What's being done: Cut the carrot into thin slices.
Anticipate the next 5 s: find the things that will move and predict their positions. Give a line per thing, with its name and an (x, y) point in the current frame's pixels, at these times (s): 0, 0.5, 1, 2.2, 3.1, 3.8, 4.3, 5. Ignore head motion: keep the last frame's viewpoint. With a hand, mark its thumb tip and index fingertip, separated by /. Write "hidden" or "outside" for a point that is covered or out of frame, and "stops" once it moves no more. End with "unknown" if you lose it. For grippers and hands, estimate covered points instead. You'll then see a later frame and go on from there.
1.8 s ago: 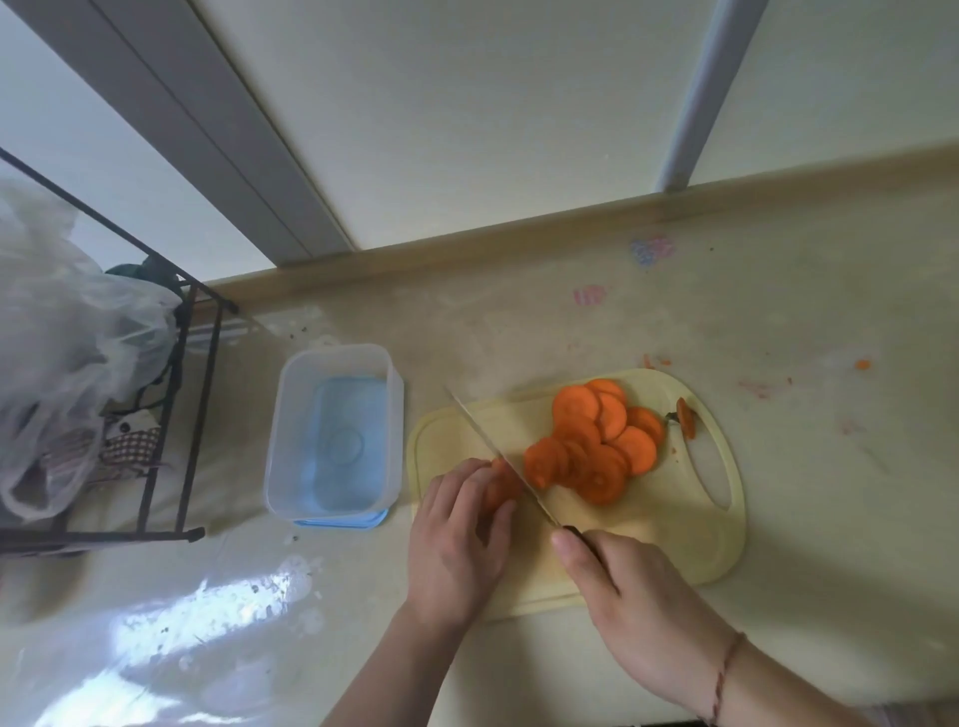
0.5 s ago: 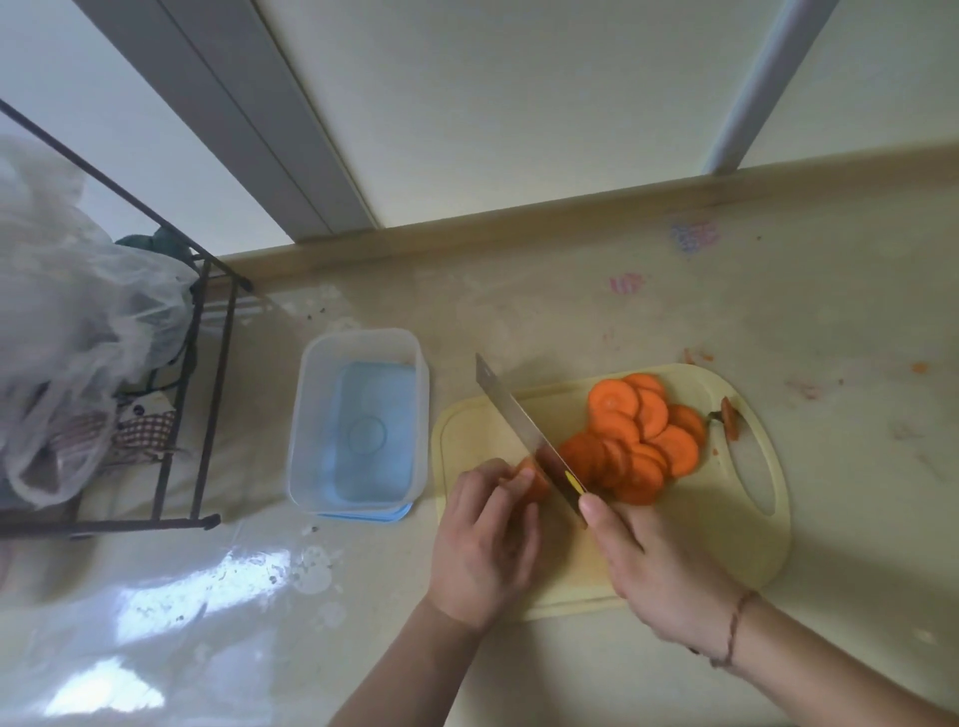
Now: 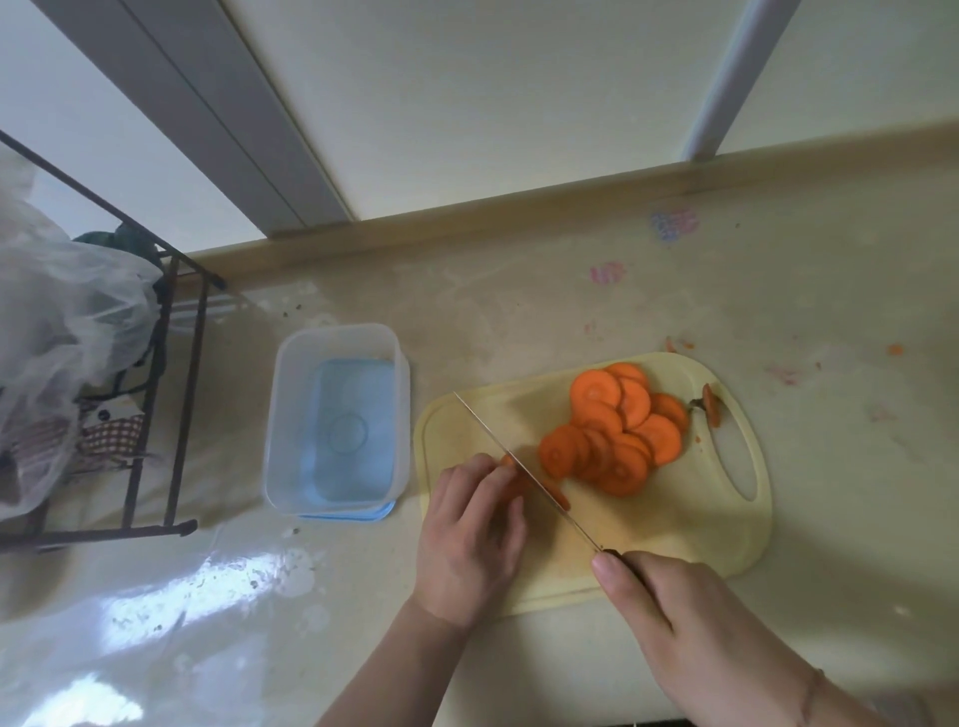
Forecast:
cleaver with black handle: (547, 493) (540, 491) (531, 438) (517, 453) (541, 502) (509, 448) (527, 505) (511, 474)
left hand: (514, 494)/(514, 466) (511, 495)/(513, 461) (511, 494)/(509, 466) (506, 493)/(505, 470) (506, 496)/(500, 483) (504, 495)/(501, 470) (505, 498)/(506, 486) (507, 500)/(507, 487)
right hand: (607, 566)/(636, 615) (591, 542)/(599, 583) (580, 494)/(599, 548) (558, 496)/(574, 545) (592, 555)/(628, 613) (546, 495)/(564, 546) (596, 579)/(626, 626) (551, 523)/(575, 578)

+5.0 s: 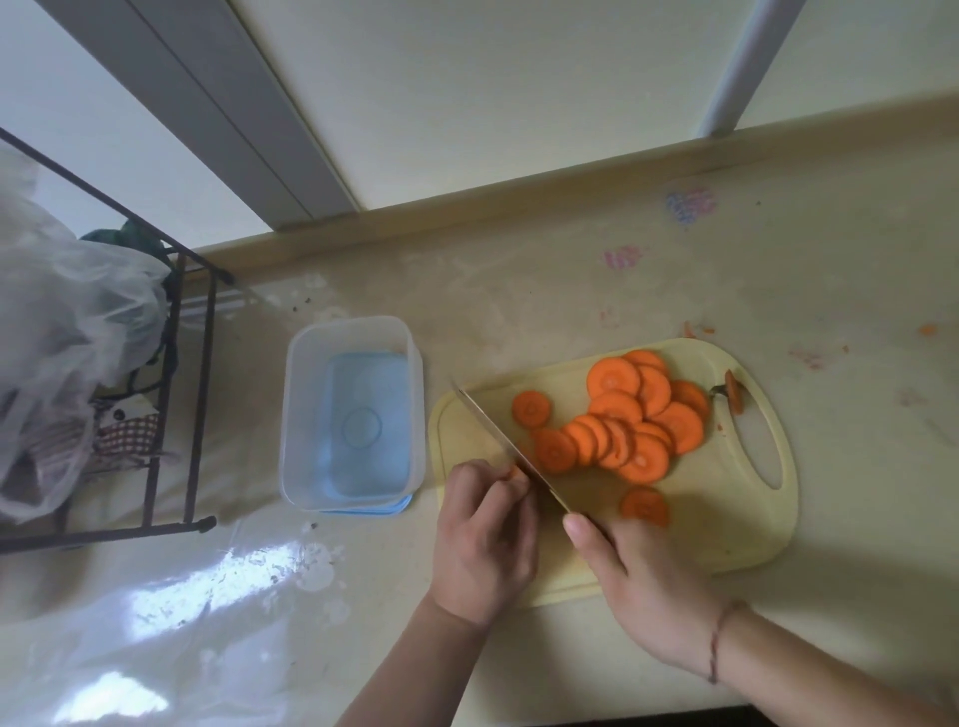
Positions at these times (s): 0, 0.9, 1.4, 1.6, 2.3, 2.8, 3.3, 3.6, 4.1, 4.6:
cleaver with black handle: (529, 466) (554, 516) (570, 528) (526, 477) (550, 515) (548, 506) (503, 463) (538, 451) (547, 519) (554, 528)
carrot piece: (517, 477) (506, 478) (503, 474) (511, 482) (504, 486) (504, 484) (508, 488) (510, 495) stops
left hand: (525, 492)/(525, 479) (511, 502)/(512, 485) (509, 499)/(509, 480) (513, 502)/(515, 479) (511, 501)/(511, 479) (507, 500)/(504, 489) (510, 504)/(507, 480) (510, 506)/(505, 486) stops
right hand: (573, 516)/(597, 569) (642, 603)/(647, 629) (648, 605)/(627, 619) (565, 521)/(596, 568) (643, 607)/(636, 629) (602, 564)/(614, 610) (540, 499)/(563, 550) (579, 496)/(612, 562) (634, 596)/(627, 627) (622, 596)/(619, 626)

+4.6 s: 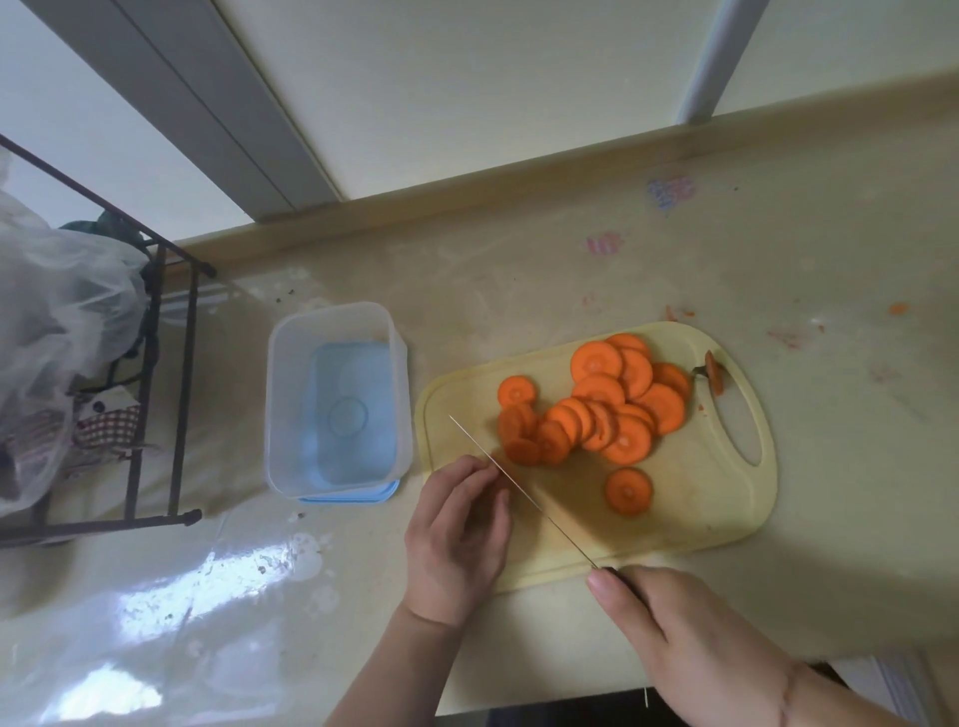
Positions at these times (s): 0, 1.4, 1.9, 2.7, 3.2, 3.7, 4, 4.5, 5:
cleaver with black handle: (539, 508) (679, 411) (662, 402) (538, 481) (540, 516) (533, 515) (515, 497) (497, 483) (519, 509)
carrot piece: (491, 480) hidden hidden (473, 490) (484, 482) (487, 478) (485, 483) (491, 485) (483, 488)
round carrot slice: (628, 490) (625, 495) (550, 378) (561, 383) stops
left hand: (497, 493)/(491, 473) (647, 517)/(606, 492) (570, 373)/(537, 349) (490, 498)/(459, 464) (487, 505)/(482, 480) (489, 502)/(485, 481) (486, 501)/(483, 482) (486, 499)/(483, 481) (484, 507)/(477, 486)
right hand: (604, 568)/(605, 603) (739, 490)/(768, 538) (716, 478)/(754, 533) (596, 538)/(618, 574) (603, 562)/(604, 576) (623, 575)/(606, 575) (588, 549)/(581, 569) (554, 538)/(575, 580) (590, 566)/(599, 594)

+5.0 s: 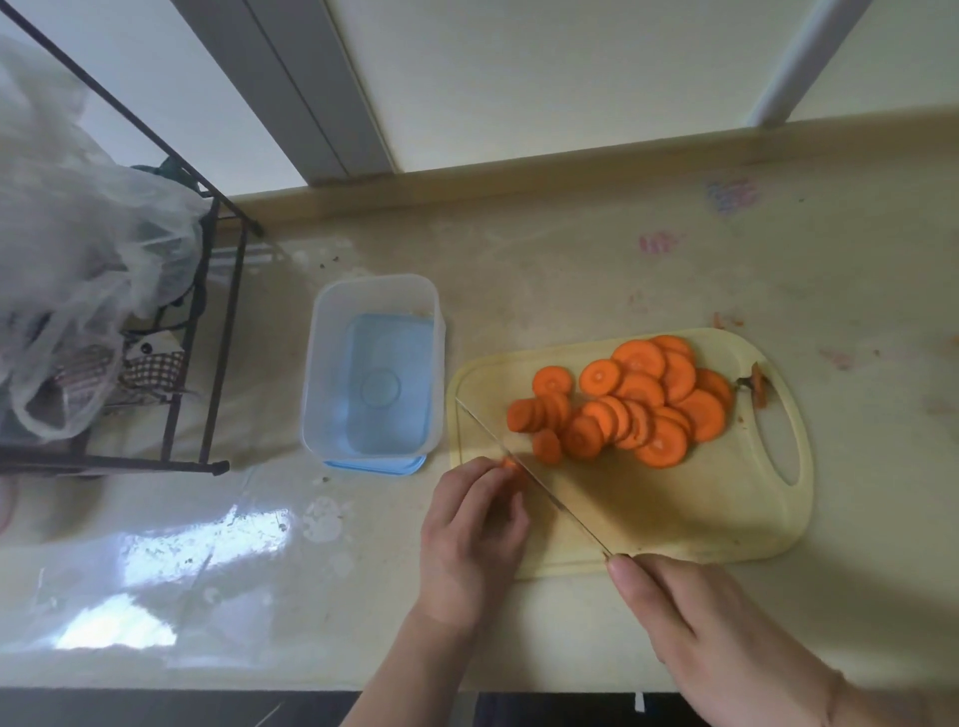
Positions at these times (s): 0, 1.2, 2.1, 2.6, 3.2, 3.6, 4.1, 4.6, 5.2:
cleaver with black handle: (551, 496) (542, 470) (548, 515) (545, 514) (529, 485) (544, 521) (565, 537) (537, 495) (545, 534)
left hand: (508, 493)/(504, 471) (509, 492)/(504, 474) (509, 497)/(503, 479) (508, 496)/(501, 481) (502, 499)/(496, 477) (506, 502)/(503, 483) (501, 499)/(498, 483) stops
right hand: (627, 560)/(622, 592) (596, 525)/(626, 587) (633, 589)/(652, 637) (617, 566)/(625, 619) (589, 536)/(608, 588) (625, 589)/(647, 636) (636, 598)/(630, 640) (597, 553)/(627, 612) (627, 611)/(655, 658)

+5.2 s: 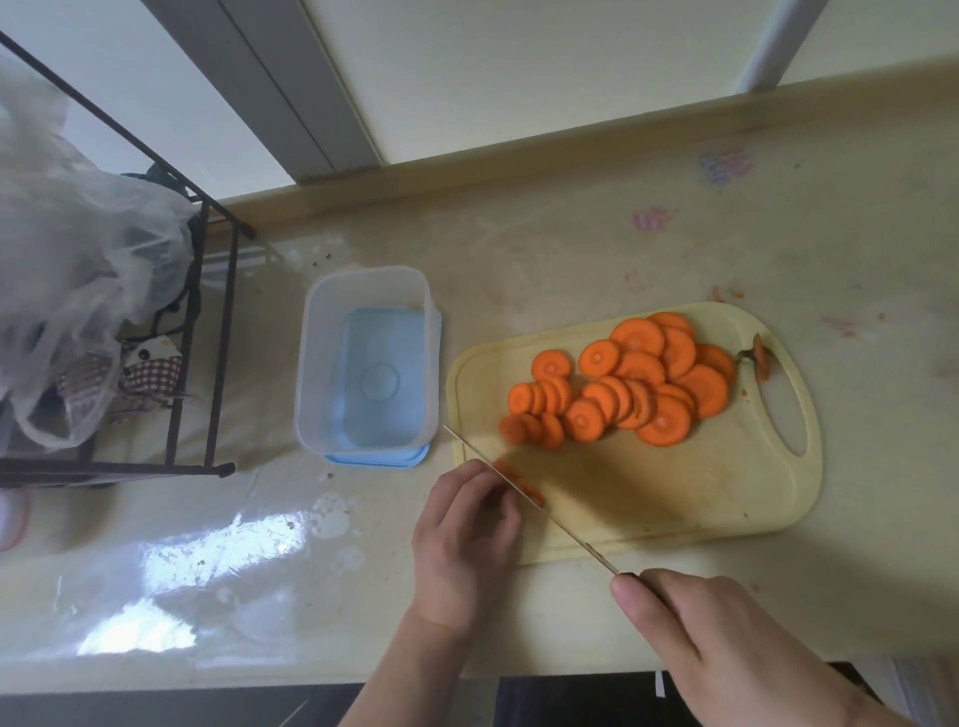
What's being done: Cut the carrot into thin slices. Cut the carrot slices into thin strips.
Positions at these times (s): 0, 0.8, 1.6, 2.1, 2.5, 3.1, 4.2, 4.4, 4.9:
cleaver with black handle: (548, 516) (518, 470) (587, 404) (557, 501) (533, 486) (546, 424) (728, 394) (766, 378) outside
carrot piece: (501, 474) (500, 476) (513, 465) (512, 470) (509, 471) (495, 463) (489, 398) stops
left hand: (503, 492)/(500, 476) (506, 489)/(502, 475) (517, 482)/(513, 471) (516, 489)/(515, 473) (515, 484)/(515, 474) (500, 469)/(497, 454) (529, 458)/(530, 435) (533, 437)/(527, 403) (732, 390)/(726, 342)
right hand: (633, 588)/(665, 634) (577, 514)/(615, 575) (647, 424)/(661, 510) (639, 557)/(656, 605) (619, 552)/(630, 588) (590, 457)/(618, 524) (816, 412)/(851, 513) (856, 396)/(888, 496) outside

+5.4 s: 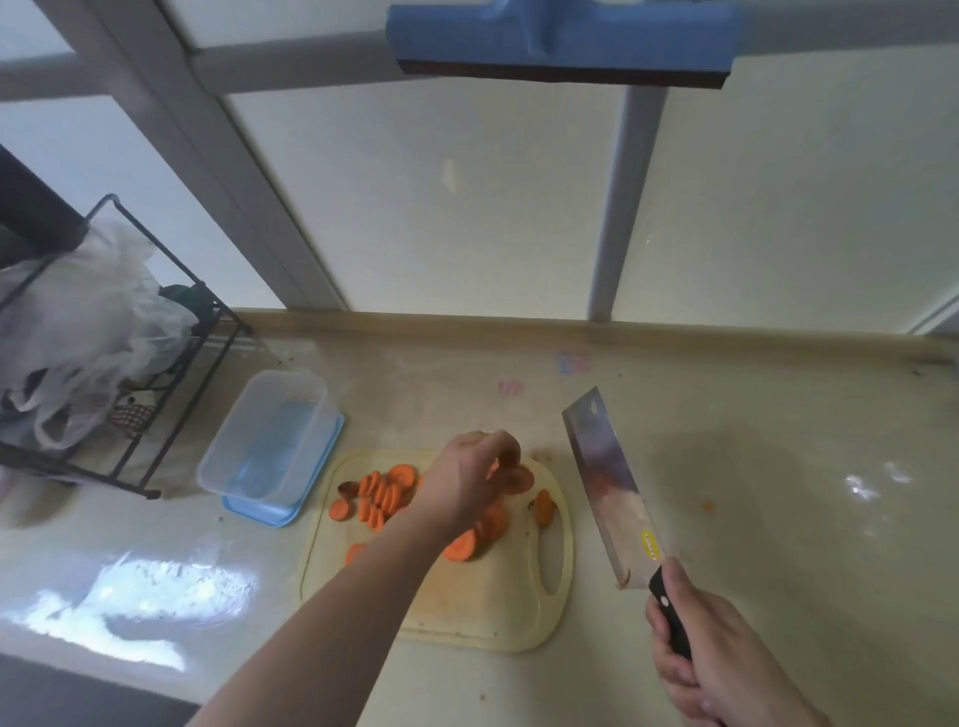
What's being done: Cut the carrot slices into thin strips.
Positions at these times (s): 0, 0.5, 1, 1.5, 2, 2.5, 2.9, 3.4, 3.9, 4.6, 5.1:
cleaver with black handle: (622, 507) (576, 554) (541, 554) (476, 592) (467, 564) (476, 613) (470, 610) (453, 612) (432, 603) (456, 626) (428, 601)
large carrot slice: (512, 480) (472, 608) (472, 608) (431, 594) (436, 584) (445, 602) (443, 602) (439, 605) (429, 607) (432, 608) (434, 614)
left hand: (518, 467)/(513, 450) (456, 576)/(463, 536) (466, 554)/(477, 496) (429, 622)/(428, 583) (446, 610)/(440, 584) (444, 640)/(451, 604) (449, 642)/(451, 604) (442, 633)/(445, 607) (445, 620)/(449, 605) (446, 624)/(444, 614) (442, 628)/(438, 621)
right hand: (660, 562)/(658, 639) (614, 610)/(636, 675) (558, 609)/(594, 681) (523, 600)/(580, 629) (504, 589)/(557, 616) (513, 647)/(566, 665) (507, 629)/(554, 658) (491, 636)/(557, 652) (470, 625)/(528, 660) (496, 656)/(555, 679) (468, 625)/(534, 652)

